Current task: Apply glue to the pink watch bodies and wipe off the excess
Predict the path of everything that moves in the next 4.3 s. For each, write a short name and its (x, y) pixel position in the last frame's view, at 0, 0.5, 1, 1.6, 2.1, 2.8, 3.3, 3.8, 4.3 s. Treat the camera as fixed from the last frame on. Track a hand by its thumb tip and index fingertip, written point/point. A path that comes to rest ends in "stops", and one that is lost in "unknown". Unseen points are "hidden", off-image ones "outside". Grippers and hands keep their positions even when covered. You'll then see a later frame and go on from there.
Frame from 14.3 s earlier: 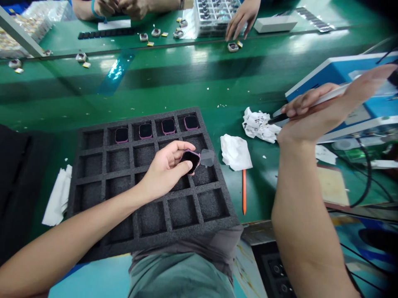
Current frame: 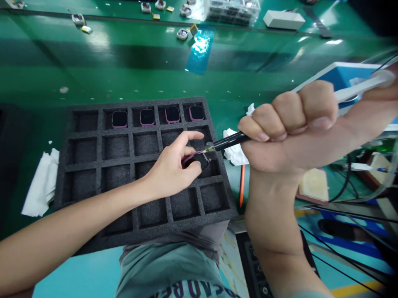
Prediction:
pink watch body with black screen: (196, 161) (196, 161) (196, 161) (196, 162) (196, 161) (199, 158) (193, 154) (198, 147) (196, 146)
black glue syringe with white plunger: (289, 118) (284, 119) (286, 120) (292, 118) (296, 117) (318, 109) (315, 104) (312, 100) (311, 100)
left hand: (199, 164)/(204, 140) (198, 164)/(204, 141) (198, 165)/(205, 141) (198, 165)/(204, 141) (198, 164)/(203, 140) (204, 157)/(200, 135) (204, 149)/(199, 132) (181, 124)/(198, 128) (192, 131)/(194, 125)

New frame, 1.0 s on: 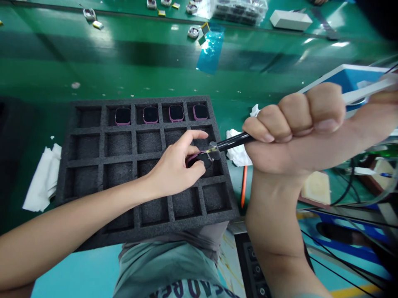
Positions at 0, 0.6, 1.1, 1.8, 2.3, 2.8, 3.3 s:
pink watch body with black screen: (199, 161) (199, 161) (199, 161) (202, 157) (197, 152) (202, 146) (200, 144)
black glue syringe with white plunger: (294, 121) (300, 119) (304, 118) (326, 111) (322, 105) (319, 101) (319, 101)
left hand: (202, 164)/(208, 140) (201, 164)/(208, 140) (202, 164)/(207, 139) (208, 156)/(204, 134) (208, 148)/(203, 131) (187, 122)/(202, 127) (198, 129)/(199, 124)
right hand: outside/(304, 129) outside/(315, 129) outside/(314, 128) outside/(340, 116) unknown

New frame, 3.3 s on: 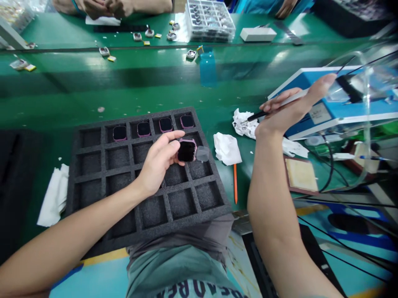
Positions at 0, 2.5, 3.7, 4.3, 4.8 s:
black glue syringe with white plunger: (281, 103) (278, 101) (235, 116) (267, 96) (274, 93)
pink watch body with black screen: hidden (73, 152) (171, 122) (142, 112) (158, 120)
left hand: (180, 139)/(184, 134) (76, 157)/(70, 119) (168, 118)/(172, 112) (156, 125)/(142, 103) (171, 143)/(155, 108)
right hand: (355, 92)/(283, 101) (268, 72)/(250, 81) (223, 105)/(217, 112) (257, 83)/(248, 91) (279, 76)/(266, 84)

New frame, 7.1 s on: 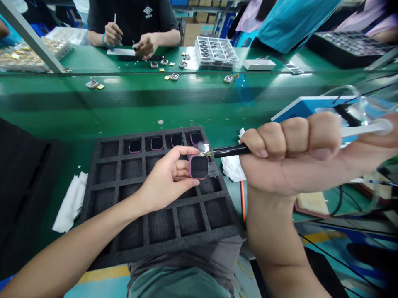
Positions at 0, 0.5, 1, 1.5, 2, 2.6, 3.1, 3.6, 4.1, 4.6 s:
pink watch body with black screen: (198, 167) (199, 166) (199, 166) (200, 166) (200, 165) (200, 164) (200, 162) (199, 161) (199, 159) (198, 157)
left hand: (201, 184)/(197, 157) (201, 184)/(197, 157) (202, 185)/(197, 157) (202, 185)/(197, 156) (202, 184)/(197, 155) (204, 182)/(199, 153) (206, 180)/(197, 152) (205, 179)/(197, 151) (205, 179)/(196, 148) (205, 177)/(194, 147)

